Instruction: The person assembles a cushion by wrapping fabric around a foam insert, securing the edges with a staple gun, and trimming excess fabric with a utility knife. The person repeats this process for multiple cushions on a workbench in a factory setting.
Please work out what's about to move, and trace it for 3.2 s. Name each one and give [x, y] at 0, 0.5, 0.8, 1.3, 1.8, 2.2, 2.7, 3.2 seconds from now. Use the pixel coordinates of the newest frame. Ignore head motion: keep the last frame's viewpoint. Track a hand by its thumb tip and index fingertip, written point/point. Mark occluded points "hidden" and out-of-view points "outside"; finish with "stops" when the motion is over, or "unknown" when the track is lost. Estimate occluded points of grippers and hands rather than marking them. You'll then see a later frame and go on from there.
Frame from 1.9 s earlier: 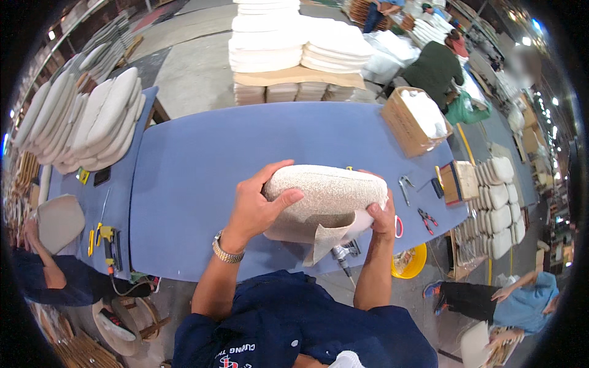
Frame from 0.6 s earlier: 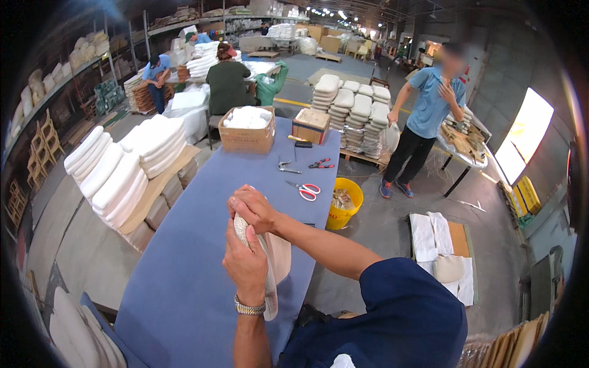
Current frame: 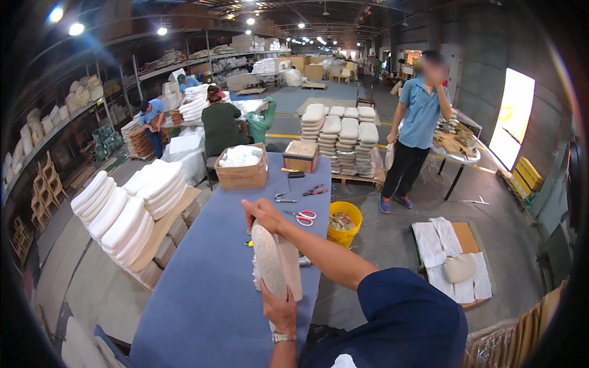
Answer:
cushion with beige fabric cover: [274, 264] [278, 277] [267, 305] [260, 303] [255, 283] [259, 265] [262, 254] [254, 263]
left hand: [287, 287]/[259, 279] [286, 310]/[258, 298] [243, 294]/[222, 280] [225, 283]/[213, 278] [221, 258]/[214, 257] [225, 238]/[221, 243] [238, 231]/[230, 227] [243, 294]/[236, 300]
right hand: [243, 202]/[251, 227] [253, 217]/[254, 239] [223, 278]/[225, 276] [229, 273]/[228, 259] [237, 252]/[235, 243] [248, 229]/[247, 234] [249, 217]/[251, 229] [257, 213]/[253, 226]

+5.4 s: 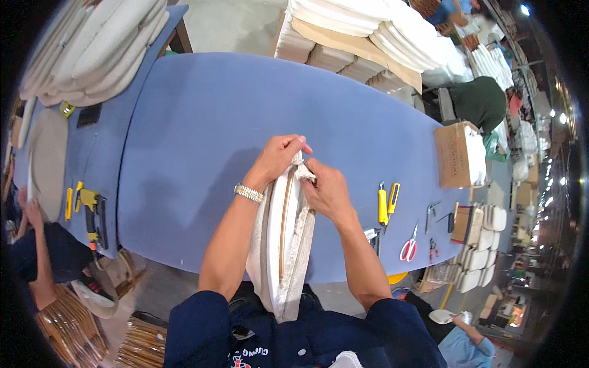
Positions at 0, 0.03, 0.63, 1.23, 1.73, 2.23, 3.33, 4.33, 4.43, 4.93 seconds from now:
cushion with beige fabric cover: [282, 237] [282, 239] [276, 230] [274, 215] [271, 213] [278, 216] [271, 204] [308, 205] [311, 200] [310, 195]
silver pneumatic staple gun: [372, 238] [372, 238] [372, 238] [372, 238] [360, 251] [379, 247] [358, 214] [346, 152] [348, 150] [341, 148]
left hand: [305, 139]/[306, 152] [305, 139]/[307, 153] [295, 143]/[306, 148] [294, 169]/[305, 151] [289, 171]/[300, 147] [292, 174]/[303, 143] [287, 175]/[299, 139] [318, 121]/[320, 139] [321, 121]/[322, 137] [321, 123]/[321, 133]
right hand: [304, 176]/[308, 171] [304, 176]/[308, 171] [292, 193]/[291, 185] [285, 210]/[289, 202] [340, 228]/[345, 216] [362, 245]/[376, 226] [321, 206]/[303, 155] [331, 166]/[313, 141] [335, 164]/[318, 141] [332, 164]/[313, 135]

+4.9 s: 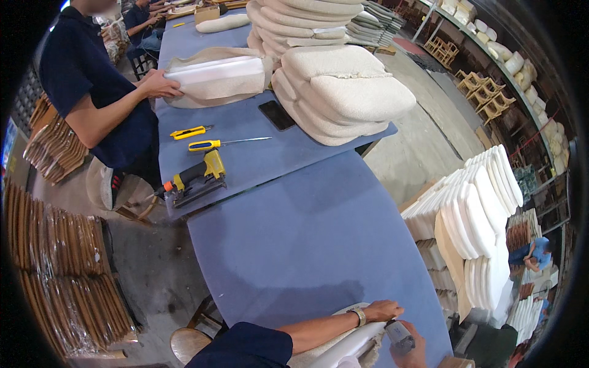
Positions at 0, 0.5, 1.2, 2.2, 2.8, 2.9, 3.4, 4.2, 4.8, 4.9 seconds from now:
cushion with beige fabric cover: [346, 346] [333, 349] [334, 343] outside [376, 357] [374, 345] [329, 350] [292, 367] [317, 351] [315, 351]
silver pneumatic staple gun: [400, 338] [400, 333] hidden outside outside stops
left hand: [401, 312]/[392, 316] [397, 308]/[389, 312] [401, 293]/[388, 307] [435, 357]/[450, 332] [407, 344]/[423, 304] [406, 341]/[421, 299] [330, 331]/[343, 298] [331, 287]/[331, 304] [363, 283]/[363, 276] [359, 294]/[357, 272]
right hand: [393, 345]/[401, 322] [389, 341]/[399, 324] outside/[361, 366] outside/[375, 364] [413, 352]/[418, 315] [392, 340]/[395, 310] [330, 350]/[331, 342] outside outside outside

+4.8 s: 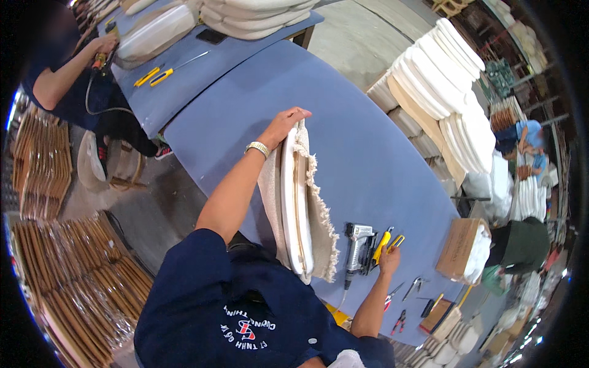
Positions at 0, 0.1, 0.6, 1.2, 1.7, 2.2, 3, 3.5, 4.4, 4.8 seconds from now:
cushion with beige fabric cover: [296, 202] [294, 202] [295, 202] [288, 196] [272, 194] [268, 205] [277, 146] [257, 173] [281, 220] [285, 218]
yellow utility knife: [382, 246] [383, 241] [394, 223] [322, 141] [314, 164] [279, 282] [329, 210] [301, 235] hidden hidden
left hand: [305, 113]/[308, 115] [305, 123]/[301, 112] [303, 131]/[296, 108] [293, 134]/[297, 115] [270, 149]/[284, 139] [264, 132]/[271, 131] [205, 157]/[201, 165] [223, 163]/[231, 162] [274, 267]/[273, 262] [279, 264]/[277, 260]
right hand: [381, 245]/[389, 245] [380, 244]/[390, 243] [398, 216]/[400, 213] [313, 151]/[319, 150] [305, 177]/[311, 181] [299, 273]/[294, 264] [322, 200]/[326, 202] [321, 223]/[327, 219] [314, 244]/[328, 241] [317, 244]/[330, 239]

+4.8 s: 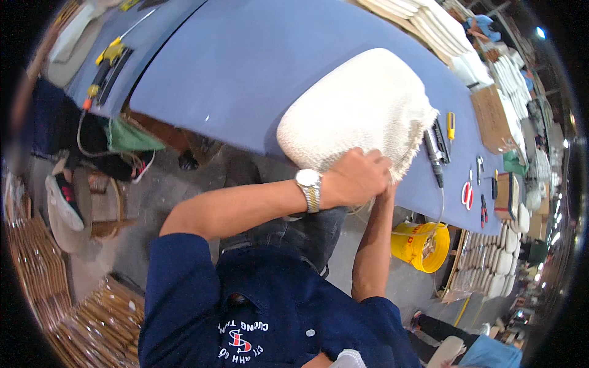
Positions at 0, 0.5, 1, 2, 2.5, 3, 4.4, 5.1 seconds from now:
cushion with beige fabric cover: [356, 110] [356, 60] [351, 63] [329, 36] [337, 44] [350, 58] [347, 63] [356, 59]
yellow utility knife: hidden [379, 147] [389, 150] [382, 54] [386, 62] [422, 73] [404, 84] [407, 81]
left hand: [378, 180]/[371, 176] [328, 45]/[320, 63] [313, 70]/[307, 93] [327, 65]/[310, 55] [337, 83]/[336, 76] [334, 95]/[342, 85] [331, 99]/[335, 85] [335, 91]/[336, 95]
right hand: [390, 145]/[400, 135] [384, 145]/[397, 135] [384, 151]/[393, 135] [399, 33]/[379, 30] [401, 41]/[378, 41] [433, 47]/[420, 39] [402, 56]/[390, 72] [401, 56]/[398, 63]

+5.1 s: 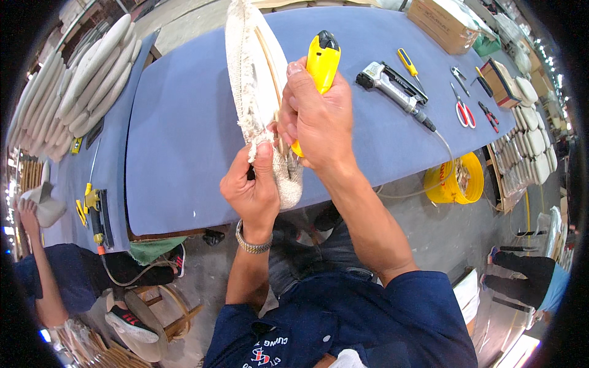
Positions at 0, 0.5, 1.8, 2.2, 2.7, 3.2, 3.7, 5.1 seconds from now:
cushion with beige fabric cover: [260, 97] [257, 98] [235, 105] [237, 103] [238, 102] [239, 106] [220, 133] [253, 212]
yellow utility knife: [316, 85] [307, 82] [283, 89] [283, 89] [283, 82] [332, 63] [323, 85] [263, 154]
left hand: [262, 143]/[269, 141] [253, 141]/[264, 138] [218, 155]/[239, 155] [219, 154]/[240, 156] [212, 155]/[237, 157] [226, 149]/[224, 137] [234, 212]/[189, 171] [253, 271]/[218, 234]
right hand: [291, 66]/[295, 74] [285, 63]/[288, 70] [257, 66]/[262, 83] [257, 66]/[261, 84] [259, 61]/[264, 71] [301, 58]/[296, 52] [313, 70]/[294, 61] [276, 165]/[262, 161]

